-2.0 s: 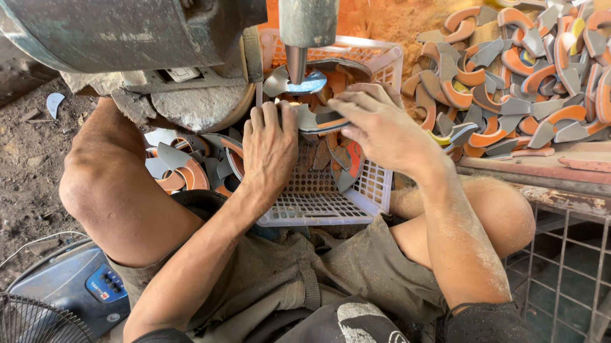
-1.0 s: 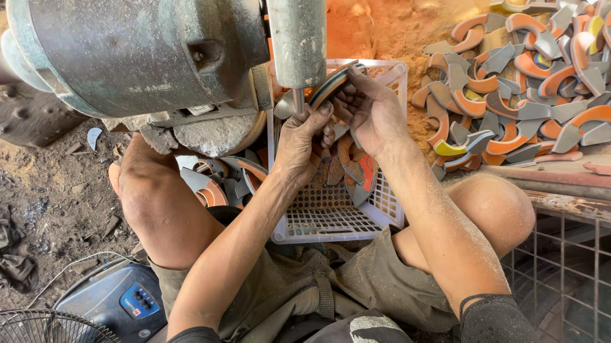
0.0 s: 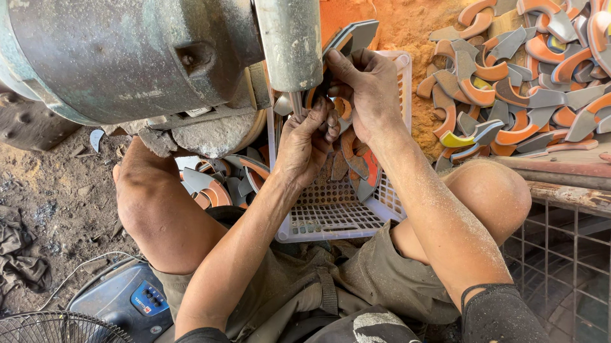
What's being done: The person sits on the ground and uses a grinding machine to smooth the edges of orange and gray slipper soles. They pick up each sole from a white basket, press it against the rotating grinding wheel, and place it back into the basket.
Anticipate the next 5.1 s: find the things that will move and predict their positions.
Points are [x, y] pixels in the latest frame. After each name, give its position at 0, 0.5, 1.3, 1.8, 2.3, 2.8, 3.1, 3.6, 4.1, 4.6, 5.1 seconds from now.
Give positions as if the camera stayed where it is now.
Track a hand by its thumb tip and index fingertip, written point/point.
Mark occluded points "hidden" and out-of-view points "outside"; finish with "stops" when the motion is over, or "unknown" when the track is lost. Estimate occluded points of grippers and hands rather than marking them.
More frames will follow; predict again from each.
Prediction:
dark gray curved sole piece with orange rim: [332, 59] [328, 54] [320, 74] [317, 94] [312, 99] [336, 112] [342, 132] [322, 112] [320, 98] [318, 102] [311, 106]
left hand: [318, 105]/[327, 111] [321, 106]/[331, 113] [333, 118]/[342, 125] [338, 128]/[344, 132] [342, 134]/[347, 137] [347, 165]/[347, 150] [318, 159]/[297, 129] [308, 141]/[297, 141] [304, 129]/[296, 123] [303, 129]/[294, 130] [297, 133]/[287, 128]
right hand: [335, 54]/[333, 66] [318, 65]/[327, 69] [302, 87]/[319, 78] [297, 102]/[302, 70] [300, 113]/[305, 85] [342, 111]/[338, 115] [354, 102]/[343, 134] [349, 104]/[331, 89] [320, 102]/[338, 52] [321, 98]/[334, 53] [316, 103]/[325, 60]

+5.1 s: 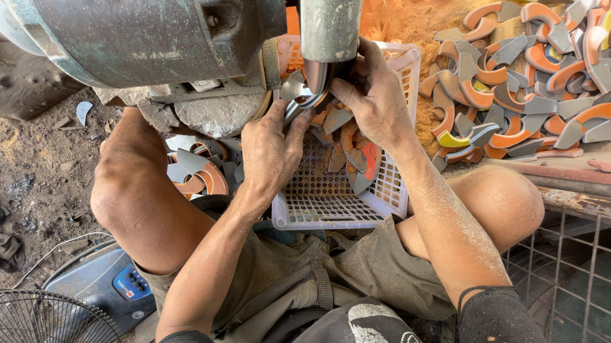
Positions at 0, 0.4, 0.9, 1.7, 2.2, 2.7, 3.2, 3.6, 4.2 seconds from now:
dark gray curved sole piece with orange rim: [325, 88] [318, 96] [315, 102] [317, 100] [318, 103] [321, 109] [334, 108] [336, 95] [328, 99]
left hand: [308, 115]/[297, 110] [305, 117]/[294, 117] [301, 120]/[286, 118] [296, 122]/[281, 117] [294, 125]/[279, 116] [289, 147]/[289, 135] [308, 121]/[306, 109] [311, 107]/[312, 100] [305, 104]/[308, 100]
right hand: [330, 84]/[344, 40] [327, 88]/[338, 52] [322, 95]/[334, 67] [320, 100]/[330, 78] [318, 105]/[329, 83] [326, 120]/[329, 97] [345, 97]/[346, 70] [347, 88]/[363, 24] [338, 88]/[357, 24]

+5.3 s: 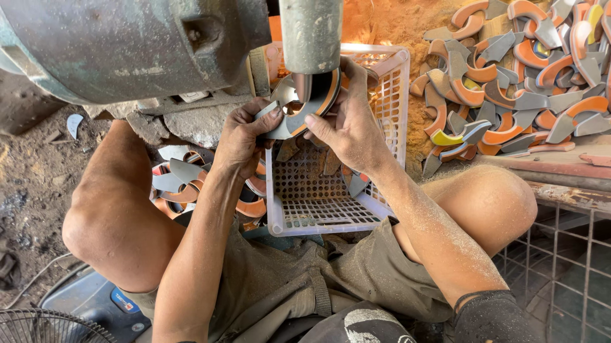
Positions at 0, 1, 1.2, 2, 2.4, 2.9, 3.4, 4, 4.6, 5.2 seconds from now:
dark gray curved sole piece with orange rim: [311, 110] [305, 118] [309, 132] [317, 113] [313, 118] [255, 173] [236, 155] [246, 153] stops
orange curved sole piece with gray tip: [343, 161] [343, 161] [343, 161] [343, 161] [343, 161] [343, 161] [345, 151] [327, 131] [352, 97] [376, 82]
left hand: [278, 110]/[280, 107] [276, 118]/[276, 120] [278, 129]/[275, 132] [276, 108]/[281, 122] [270, 116]/[274, 129] [238, 158]/[228, 157] [238, 168]/[225, 164] [330, 170]/[312, 145] [368, 131]/[374, 129] [369, 116]/[376, 111]
right hand: [310, 115]/[337, 57] [307, 130]/[336, 73] [311, 148]/[333, 94] [318, 117]/[329, 68] [308, 130]/[324, 82] [328, 136]/[333, 115] [331, 152]/[338, 137] [346, 125]/[337, 114] [337, 79]/[329, 65] [328, 65]/[322, 57]

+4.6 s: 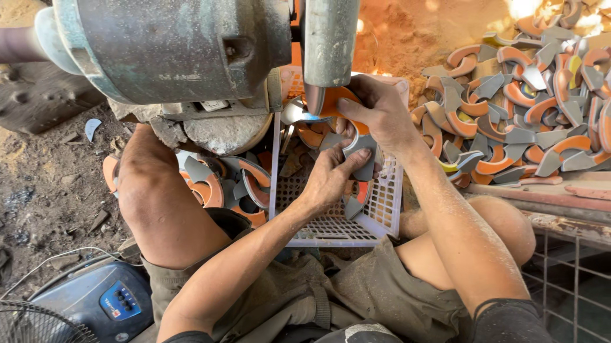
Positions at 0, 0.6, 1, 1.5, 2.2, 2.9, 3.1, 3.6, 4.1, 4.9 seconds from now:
orange curved sole piece with gray tip: [351, 114] [361, 111] [355, 114] [344, 130] [339, 123] [341, 126] [339, 127] [335, 130] [334, 125] [334, 116]
left hand: [364, 151]/[370, 151] [365, 138]/[372, 135] [363, 149]/[370, 149] [347, 165]/[338, 156] [356, 146]/[338, 122] [371, 156]/[366, 149] [375, 157]/[369, 156] [359, 164]/[360, 176] [350, 159]/[354, 166] [343, 144]/[347, 159]
right hand: [339, 103]/[332, 92] [332, 91]/[327, 85] [331, 101]/[325, 93] [351, 114]/[341, 106] [339, 120]/[331, 102] [340, 107]/[329, 104] [336, 108]/[326, 102] [333, 110]/[328, 100] [334, 103]/[332, 87] [333, 88]/[333, 78]

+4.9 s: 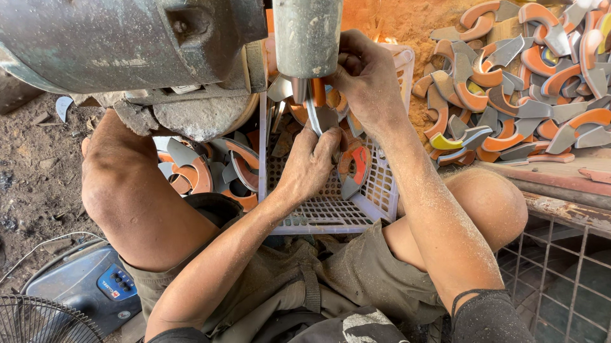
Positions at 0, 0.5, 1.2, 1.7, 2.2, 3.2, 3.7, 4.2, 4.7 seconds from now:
orange curved sole piece with gray tip: [318, 103] [317, 95] [327, 125] [341, 94] [330, 74] [348, 46] [342, 44] [331, 60] [324, 85]
left hand: [332, 130]/[338, 147] [328, 123]/[333, 147] [299, 138]/[294, 108] [338, 141]/[340, 122] [323, 98]/[324, 108] [322, 94]/[335, 97] [326, 96]/[340, 96] [331, 101]/[341, 99] [336, 113]/[348, 115]
right hand: [319, 64]/[320, 51] [321, 55]/[323, 46] [346, 132]/[326, 115] [364, 78]/[349, 80] [368, 53]/[351, 64] [354, 36]/[347, 46] [336, 42]/[339, 49] [321, 51]/[330, 49] [312, 73]/[321, 61]

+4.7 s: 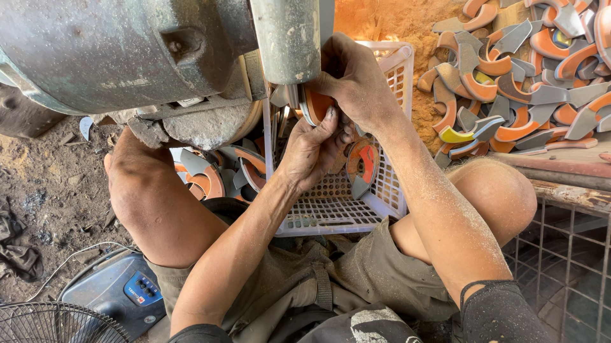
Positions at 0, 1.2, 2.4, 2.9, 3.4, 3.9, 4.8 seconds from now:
orange curved sole piece with gray tip: [317, 88] [347, 133] [321, 85] [313, 95] [303, 105] [303, 109] [300, 115]
left hand: [330, 113]/[343, 115] [316, 154]/[304, 123] [302, 116]/[291, 110] [297, 121]/[286, 111] [291, 127]/[279, 119] [287, 134]/[272, 127] [278, 143]/[263, 134]
right hand: [303, 77]/[312, 65] [348, 94]/[338, 127] [321, 88]/[340, 31] [318, 91]/[338, 39] [310, 99]/[325, 53] [308, 108]/[322, 67] [302, 122]/[315, 89]

